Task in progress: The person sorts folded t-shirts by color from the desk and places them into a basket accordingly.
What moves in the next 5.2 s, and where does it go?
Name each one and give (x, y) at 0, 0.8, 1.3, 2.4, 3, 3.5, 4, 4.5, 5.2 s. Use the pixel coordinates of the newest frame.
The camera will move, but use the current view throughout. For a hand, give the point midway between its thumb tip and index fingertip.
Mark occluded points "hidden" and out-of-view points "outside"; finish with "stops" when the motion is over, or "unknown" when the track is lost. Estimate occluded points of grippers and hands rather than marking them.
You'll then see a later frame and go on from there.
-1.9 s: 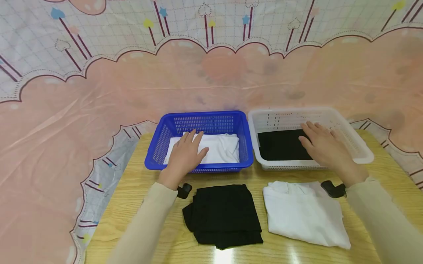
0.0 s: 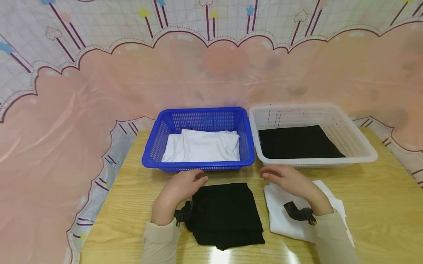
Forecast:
folded black t-shirt: (227, 215) (227, 215) (227, 215) (223, 215) (221, 209) (226, 204) (231, 198) (233, 187) (236, 158)
left hand: (202, 176) (200, 183) (204, 184) (205, 192) (204, 184) (206, 180) (206, 178) (200, 167) (200, 146)
right hand: (256, 174) (243, 188) (238, 189) (230, 187) (226, 198) (230, 187) (238, 178) (248, 164) (261, 154)

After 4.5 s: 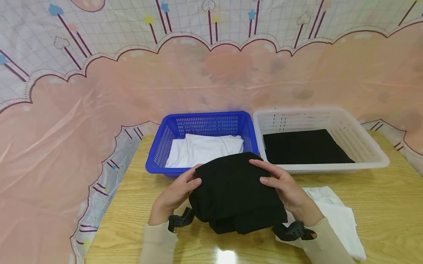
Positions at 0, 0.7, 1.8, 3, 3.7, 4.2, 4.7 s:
folded black t-shirt: (237, 192) (240, 162) (249, 135) (283, 142) (286, 141) (291, 142) (294, 143)
left hand: (203, 172) (202, 151) (208, 129) (256, 138) (266, 148) (270, 147) (274, 145)
right hand: (251, 169) (265, 158) (275, 132) (296, 136) (302, 134) (308, 140) (309, 143)

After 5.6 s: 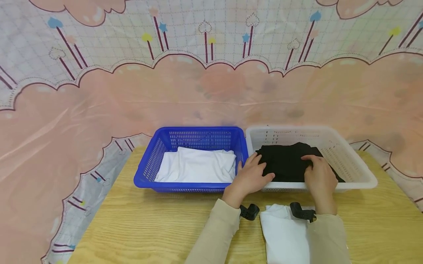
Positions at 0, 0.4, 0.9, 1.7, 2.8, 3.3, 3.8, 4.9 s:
left hand: (266, 169) (270, 174) (268, 173) (263, 177) (240, 200) (240, 207) (247, 211) (252, 222)
right hand: (302, 161) (306, 159) (301, 156) (301, 155) (309, 162) (324, 184) (326, 203) (308, 219)

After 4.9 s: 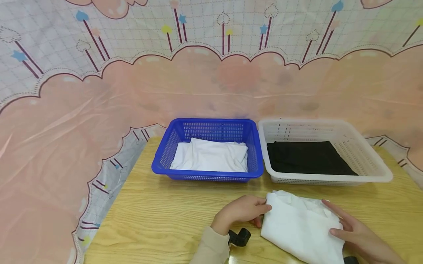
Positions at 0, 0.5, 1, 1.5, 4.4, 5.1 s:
folded white garment: (304, 227) (294, 224) (291, 223) (292, 220) (288, 203) (285, 194)
left hand: (264, 211) (265, 197) (265, 194) (277, 205) (262, 177) (260, 175)
right hand: (319, 212) (305, 210) stops

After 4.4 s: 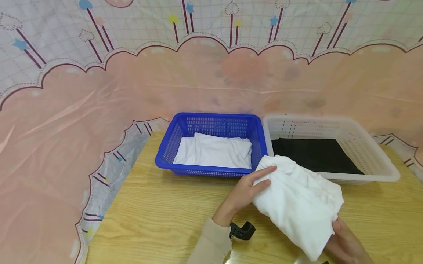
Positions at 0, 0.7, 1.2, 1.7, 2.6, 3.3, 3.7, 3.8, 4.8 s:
folded white garment: (298, 202) (294, 192) (287, 184) (275, 172) (260, 154) (239, 144) (235, 143) (233, 143) (225, 141)
left hand: (268, 174) (267, 172) (257, 167) (244, 160) (228, 151) (210, 143) (210, 142) (209, 142) (199, 138)

